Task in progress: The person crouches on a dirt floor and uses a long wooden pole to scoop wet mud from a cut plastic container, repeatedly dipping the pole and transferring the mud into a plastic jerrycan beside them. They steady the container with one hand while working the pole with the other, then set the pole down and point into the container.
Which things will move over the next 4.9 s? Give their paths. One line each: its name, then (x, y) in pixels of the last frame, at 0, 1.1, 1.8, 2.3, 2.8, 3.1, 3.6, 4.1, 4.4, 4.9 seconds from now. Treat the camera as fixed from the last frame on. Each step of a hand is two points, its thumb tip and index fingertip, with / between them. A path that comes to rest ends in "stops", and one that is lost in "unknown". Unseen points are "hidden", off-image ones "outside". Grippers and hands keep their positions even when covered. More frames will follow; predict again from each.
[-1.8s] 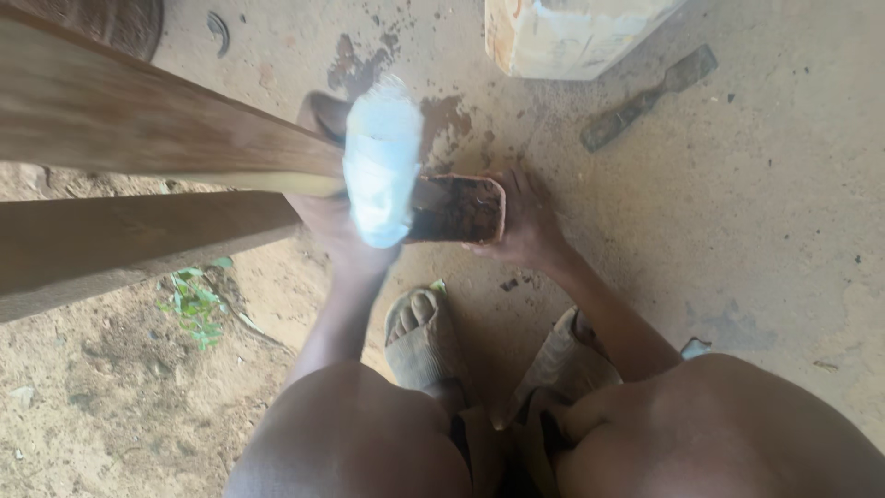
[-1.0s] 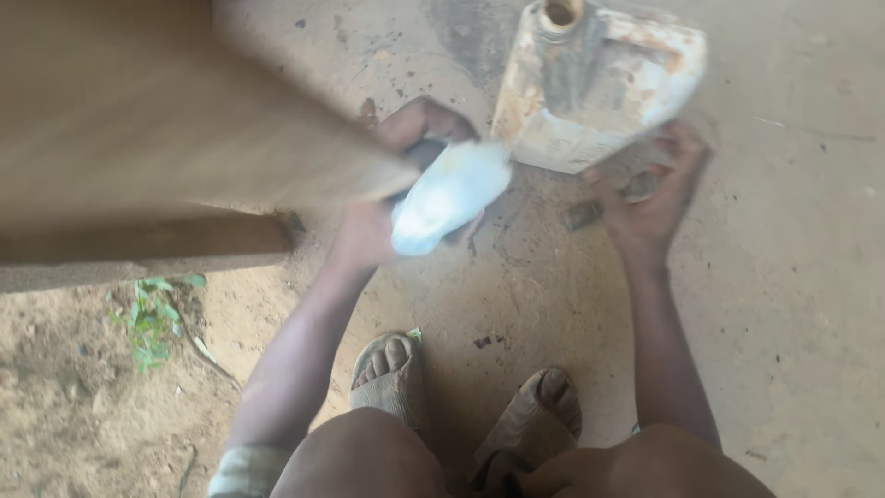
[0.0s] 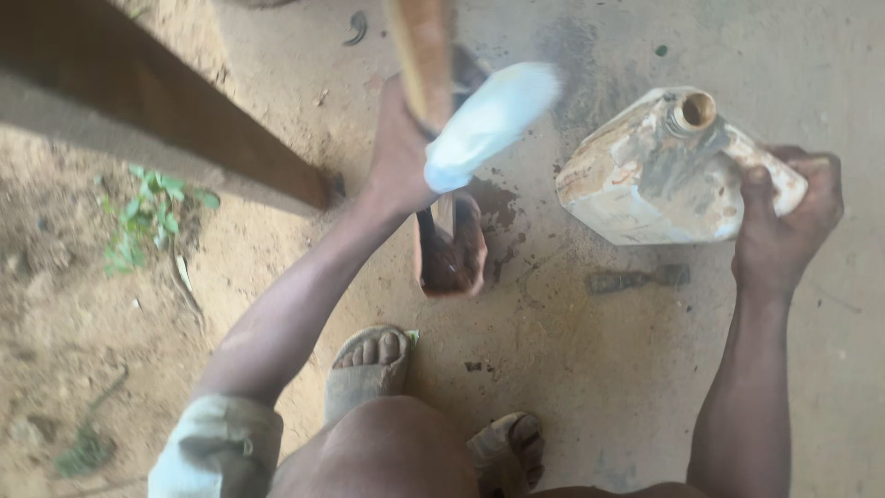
long wooden stick: (426, 62) (505, 10) (476, 65) (490, 102) (686, 253) (690, 252) (682, 285) (686, 270) (667, 296) (677, 245)
cut plastic container of mud: (449, 249) (449, 249) (449, 249) (463, 250) (507, 268) (509, 271) (491, 260) (491, 260) (487, 262) (492, 256)
stained white plastic jerrycan: (673, 173) (571, 144) (664, 183) stops
left hand: (503, 138)/(488, 107) (524, 96)/outside (547, 106)/(495, 54) (438, 202)/(432, 170) (472, 215)/(474, 184) (478, 221)/(482, 191) (450, 326)/(491, 289) (470, 375)/(508, 359) (492, 348)/(522, 339) (483, 357)/(506, 334)
right hand: (753, 167)/(771, 178) (586, 112)/(609, 90) (752, 194)/(769, 198) (447, 164)/(469, 133) (711, 230)/(681, 223) (669, 234)/(631, 237) (676, 306)/(615, 260) (687, 293)/(624, 259) (715, 321)/(642, 270) (719, 271)/(656, 232)

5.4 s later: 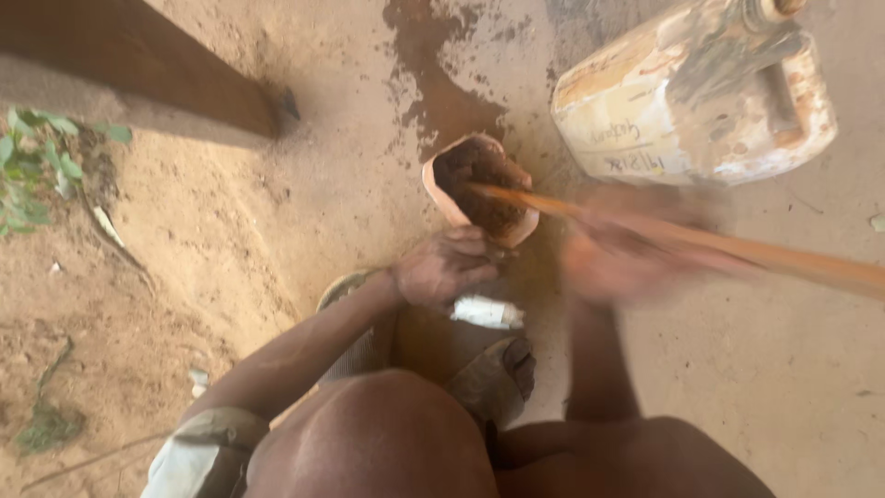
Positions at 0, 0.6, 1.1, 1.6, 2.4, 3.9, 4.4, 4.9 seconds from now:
long wooden stick: (678, 237) (694, 232) (704, 233) (678, 206) hidden (733, 206) (685, 214) (673, 212)
cut plastic container of mud: (480, 191) (492, 191) (491, 192) (497, 219) (478, 251) (487, 201) stops
left hand: (463, 298)/(494, 271) (464, 287)/(495, 265) (454, 285)/(478, 266) (454, 274)/(464, 256) (432, 281)/(454, 267) (465, 309)/(497, 288) (477, 326)/(491, 315) (456, 314)/(477, 291)
right hand: (752, 274)/(690, 216) (797, 277)/(726, 208) (780, 280)/(696, 215) (744, 240)/(691, 187) unknown

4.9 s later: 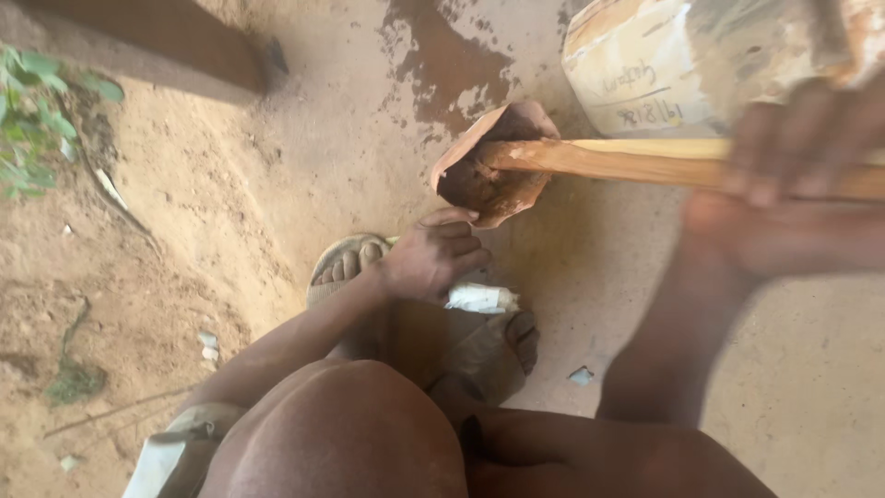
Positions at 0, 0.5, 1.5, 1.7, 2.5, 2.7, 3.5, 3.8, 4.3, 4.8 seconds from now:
long wooden stick: (705, 165) (728, 202) (770, 196) (715, 173) (736, 223) (739, 222) (733, 196) (723, 203) (722, 249) (721, 250)
cut plastic container of mud: (494, 166) (496, 166) (500, 165) (502, 167) (517, 168) (518, 174) (515, 178) (516, 177) stops
left hand: (460, 283)/(482, 260) (450, 266)/(466, 257) (465, 267)/(477, 259) (462, 272)/(479, 260) (463, 279)/(489, 259) (463, 283)/(490, 263) (460, 286)/(481, 263) (459, 280)/(486, 261) (459, 279)/(480, 258) (465, 273)/(488, 258)
right hand: outside/(806, 172) (856, 196)/(743, 174) outside (823, 231)/(706, 179) outside outside/(879, 279) outside/(840, 225) outside/(862, 171) outside/(791, 255) outside/(791, 282)

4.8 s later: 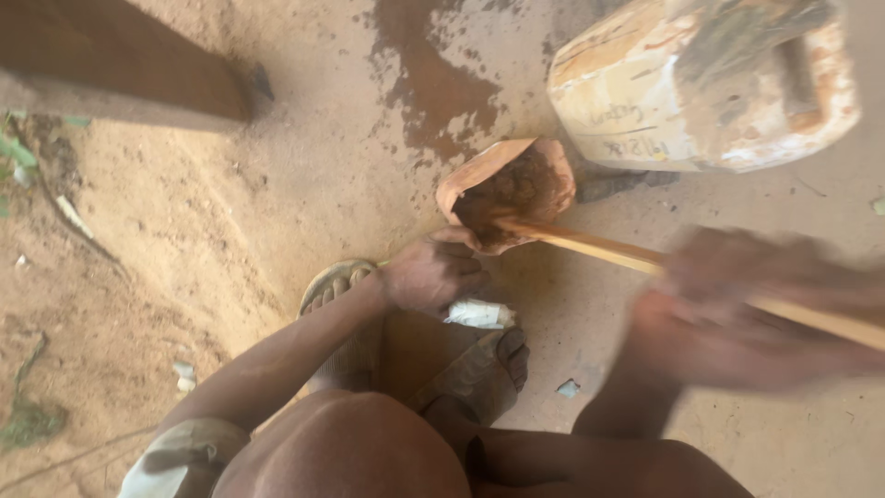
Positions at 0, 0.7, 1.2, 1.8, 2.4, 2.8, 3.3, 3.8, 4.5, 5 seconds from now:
long wooden stick: (705, 279) (721, 242) (695, 235) (726, 257) (738, 209) (734, 245) (714, 248) (727, 298) (698, 243) (707, 301)
cut plastic container of mud: (506, 194) (502, 190) (529, 195) (525, 194) (522, 197) (523, 194) (524, 196) (521, 194) (514, 195) (521, 198)
left hand: (458, 295)/(480, 280) (451, 296)/(485, 271) (482, 296)/(501, 287) (487, 288)/(509, 280) (485, 297)/(506, 280) (470, 305)/(496, 282) (482, 301)/(500, 282) (476, 300)/(494, 279) (467, 301)/(484, 291) (466, 303)/(487, 275)
right hand: (872, 353)/(770, 312) (822, 278)/(715, 249) outside/(790, 265) outside/(829, 300) (828, 274)/(746, 199) outside/(832, 244) (806, 291)/(751, 210) outside/(851, 337) (850, 294)/(786, 277) (872, 395)/(819, 353)

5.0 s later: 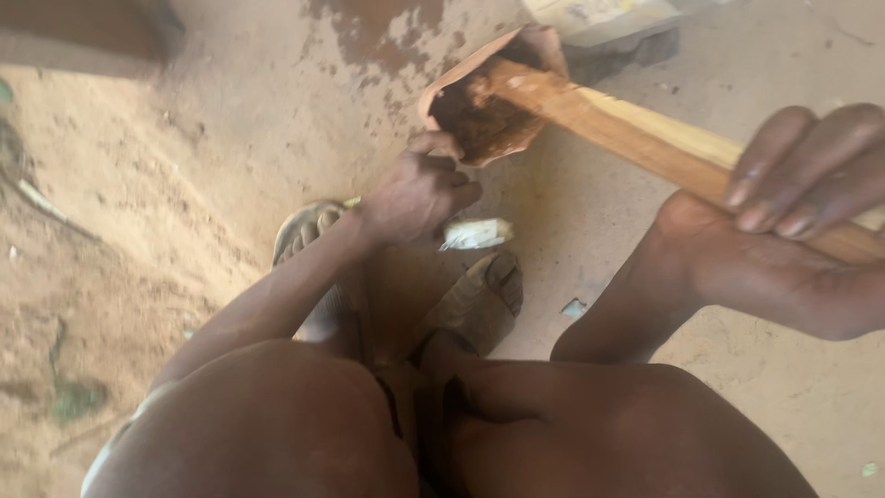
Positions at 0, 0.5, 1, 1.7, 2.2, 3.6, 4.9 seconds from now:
long wooden stick: (698, 165) (679, 173) (659, 174) (658, 179) (682, 168) (720, 27) (714, 35)
cut plastic container of mud: (492, 100) (492, 93) (494, 89) (491, 86) (491, 85) (500, 82) (519, 95)
left hand: (450, 228)/(467, 194) (448, 229)/(467, 210) (458, 235)/(485, 198) (448, 229)/(472, 209) (454, 231)/(479, 204) (470, 213)/(482, 199) (476, 201)/(485, 186)
right hand: outside/(838, 199) (876, 265)/(771, 240) (808, 251)/(765, 254) (735, 246)/(785, 207) (643, 204)/(769, 199) (833, 15)/outside outside

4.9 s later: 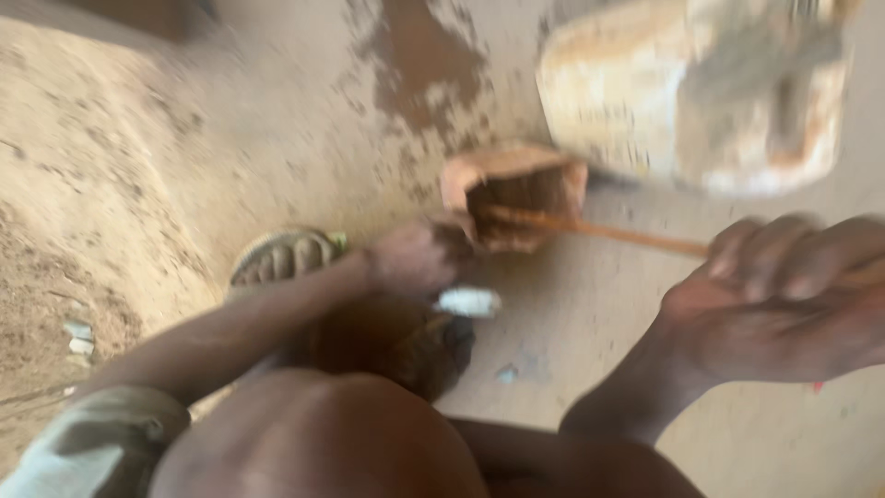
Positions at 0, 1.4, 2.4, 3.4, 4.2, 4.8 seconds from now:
long wooden stick: (691, 248) (709, 326) (679, 342) (672, 343) (662, 402) (794, 323)
cut plastic container of mud: (513, 196) (507, 213) (497, 214) (499, 211) (514, 235) (517, 253)
left hand: (452, 276)/(462, 263) (434, 287)/(437, 220) (382, 295)/(434, 269) (408, 288)/(419, 278) (425, 295)/(418, 276) (515, 286)/(575, 220)
right hand: outside/(840, 257) (689, 310)/(686, 289) (726, 377)/(727, 365) (765, 452)/(759, 417) outside/(684, 466) (705, 336)/(664, 266)

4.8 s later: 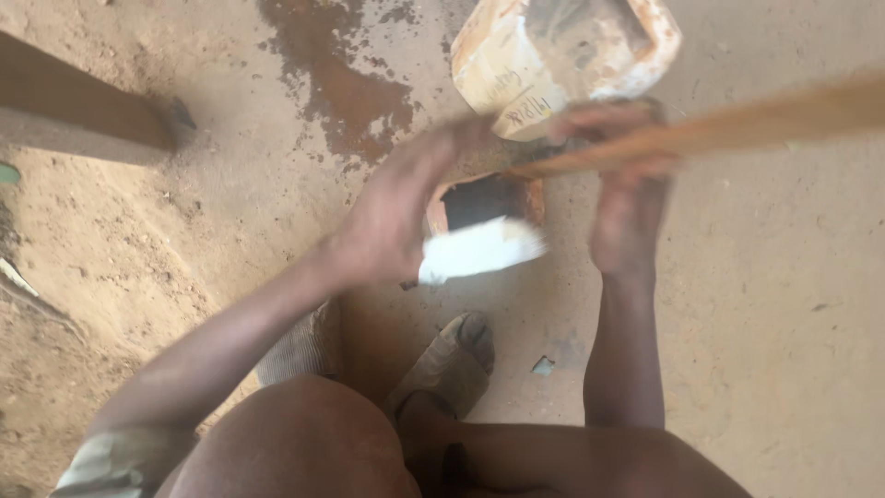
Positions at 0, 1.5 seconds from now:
long wooden stick: (698, 134) (315, 160)
left hand: (473, 223)/(490, 139) (472, 191)/(442, 156)
right hand: (624, 178)/(582, 147) (598, 248)/(604, 249)

